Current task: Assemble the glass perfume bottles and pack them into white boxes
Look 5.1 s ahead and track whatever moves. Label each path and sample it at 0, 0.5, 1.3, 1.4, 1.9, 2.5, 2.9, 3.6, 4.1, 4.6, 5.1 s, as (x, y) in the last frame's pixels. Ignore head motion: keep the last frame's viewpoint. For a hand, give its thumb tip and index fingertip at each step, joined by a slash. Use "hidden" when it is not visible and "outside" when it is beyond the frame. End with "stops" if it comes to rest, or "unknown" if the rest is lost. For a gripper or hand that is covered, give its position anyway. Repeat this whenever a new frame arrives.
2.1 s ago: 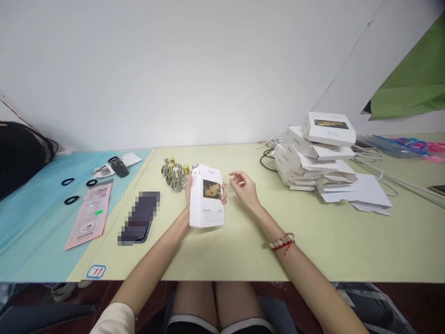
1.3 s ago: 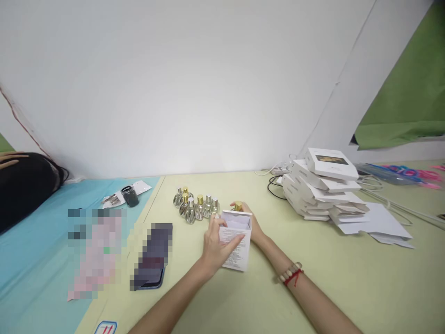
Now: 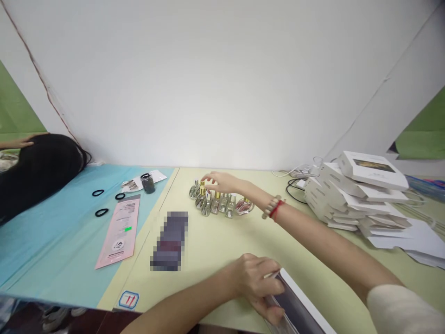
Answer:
white printed perfume box: (299, 309) (297, 309) (239, 216) (240, 217) (248, 227) (249, 226) stops
round clear perfume bottle with gold cap: (201, 191) (195, 201) (256, 215) (261, 215) (255, 205) (248, 210) (241, 214) (245, 215) (248, 215) (248, 215) hidden
left hand: (294, 327)/(274, 292) (285, 307)/(272, 282) (230, 216)/(225, 213) (233, 215)/(229, 210) (249, 226)/(236, 208) (249, 228)/(242, 209) (250, 229)/(241, 212) (246, 229)/(236, 211) (247, 229)/(239, 209) (245, 224)/(244, 209) (243, 221)/(246, 214)
right hand: (210, 187)/(205, 181) (193, 206)/(192, 202) (251, 223)/(247, 211) (256, 224)/(251, 207) (265, 213)/(259, 197) (246, 220)/(242, 203) (253, 218)/(244, 207) (249, 225)/(242, 218) (261, 216)/(255, 205) (266, 215)/(257, 211) (272, 220)/(270, 210)

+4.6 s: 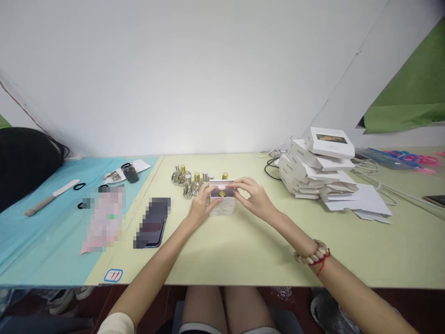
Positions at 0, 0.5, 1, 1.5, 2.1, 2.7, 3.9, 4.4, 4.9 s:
white printed perfume box: (222, 199) (223, 200) (222, 198) (223, 197) (224, 197) (226, 197) (225, 199) (228, 199) (237, 202)
left hand: (219, 201)/(217, 188) (217, 198)/(221, 193) (216, 196)/(220, 188) (217, 197)/(218, 187) (217, 197)/(218, 183) (216, 198)/(226, 191) (224, 201)/(221, 198) (232, 211)/(224, 191) (238, 222)/(231, 194)
right hand: (235, 191)/(228, 188) (240, 194)/(239, 186) (234, 188)/(236, 187) (235, 192)/(237, 191) (235, 192)/(237, 191) (231, 194)/(238, 183) (233, 194)/(226, 192) (230, 202)/(229, 183) (239, 221)/(231, 191)

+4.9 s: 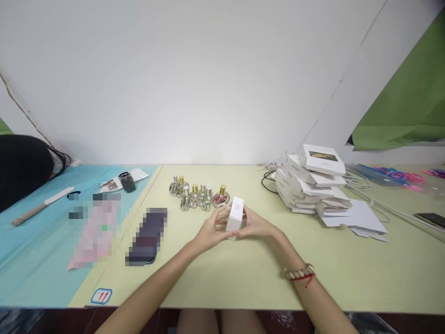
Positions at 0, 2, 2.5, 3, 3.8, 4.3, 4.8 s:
white printed perfume box: (235, 216) (212, 174) stops
plain white cardboard insert: (364, 216) (364, 216) (368, 215) (317, 218) (225, 223) (225, 221) (227, 224)
left hand: (236, 237)/(229, 207) (230, 226)/(234, 227) (229, 226)/(233, 227) (235, 229)/(224, 203) (218, 209)/(218, 199) (216, 209)/(213, 196) (219, 212)/(217, 197)

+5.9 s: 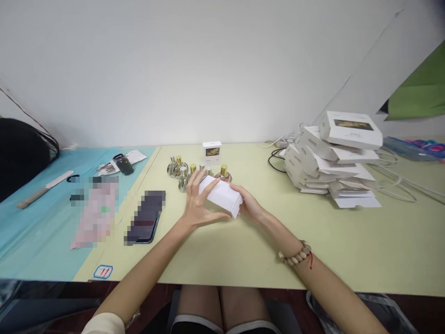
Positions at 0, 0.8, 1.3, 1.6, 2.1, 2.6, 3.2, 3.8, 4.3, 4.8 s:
plain white cardboard insert: (222, 196) (217, 188) (225, 198) (215, 192) (215, 194) (242, 184) (275, 169) (242, 178) (231, 183) (260, 169)
white printed perfume box: (353, 129) (353, 129) (363, 114) (260, 175) (243, 215) (247, 221) (240, 205) (228, 213) (241, 217) (228, 209)
left hand: (228, 212)/(218, 182) (214, 194)/(205, 186) (224, 206)/(211, 192) (209, 195)/(203, 189) (199, 189)/(205, 184) (234, 221)/(231, 188) (236, 214)/(239, 203) (209, 188)/(208, 182) (239, 218)/(225, 199) (228, 202)/(222, 190)
right hand: (230, 186)/(218, 183) (303, 141)/(339, 120) (342, 120)/(360, 108) (274, 175)/(271, 168) (240, 210)/(237, 202) (238, 190)/(223, 181) (279, 165)/(256, 155) (236, 188)/(230, 178) (228, 190)/(228, 176) (263, 166)/(263, 162)

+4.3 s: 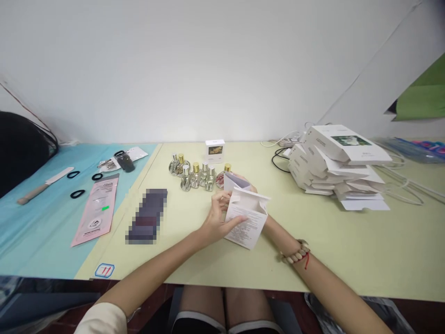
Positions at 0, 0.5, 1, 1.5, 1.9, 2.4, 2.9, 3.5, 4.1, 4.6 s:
plain white cardboard insert: (236, 183) (270, 171) (279, 180) (255, 185) (253, 187) (244, 189) (229, 187) (236, 194) (242, 200) (251, 235)
white printed perfume box: (246, 218) (232, 210) (235, 221) (238, 219) (230, 210) (227, 207) (229, 202) (202, 199) (241, 214) (239, 242)
left hand: (244, 219)/(230, 199) (232, 203)/(225, 190) (243, 214)/(235, 198) (245, 216)/(225, 191) (240, 212)/(220, 190) (235, 207)/(216, 195) (232, 204)/(214, 184) (205, 180)/(223, 187) (234, 210)/(231, 211) (238, 235)/(231, 230)
right hand: (232, 189)/(231, 175) (269, 166)/(268, 162) (295, 183)/(285, 164) (259, 188)/(256, 173) (253, 191)/(258, 167) (242, 193)/(254, 172) (243, 189)/(240, 185) (258, 173)/(252, 167) (248, 179)/(244, 173) (222, 167)/(219, 161)

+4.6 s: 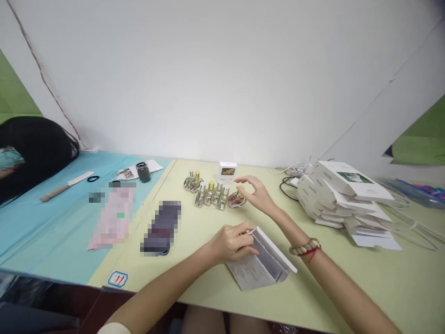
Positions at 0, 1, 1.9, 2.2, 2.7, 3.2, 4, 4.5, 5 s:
plain white cardboard insert: (270, 256) (268, 258) (272, 265) (270, 260) (247, 217) hidden hidden (245, 211) (246, 213)
white printed perfume box: (259, 262) (260, 261) (265, 269) (262, 264) (245, 229) (244, 230) (244, 228) stops
round clear perfume bottle with gold cap: (195, 183) (195, 183) (195, 180) (196, 180) (212, 156) (250, 204) (246, 218) stops
left hand: (258, 254)/(247, 250) (252, 248)/(243, 249) (257, 259)/(248, 255) (257, 254)/(250, 251) (250, 226)/(240, 212) (249, 227)/(230, 203) (250, 229)/(239, 212) (248, 228)/(237, 209) (238, 220)/(237, 208)
right hand: (239, 188)/(235, 182) (212, 193)/(207, 192) (196, 181)/(203, 179) (201, 185)/(194, 174) (214, 160)/(213, 147) (257, 209)/(251, 192) (252, 222)/(243, 203) (257, 227)/(251, 215) (266, 218)/(260, 209)

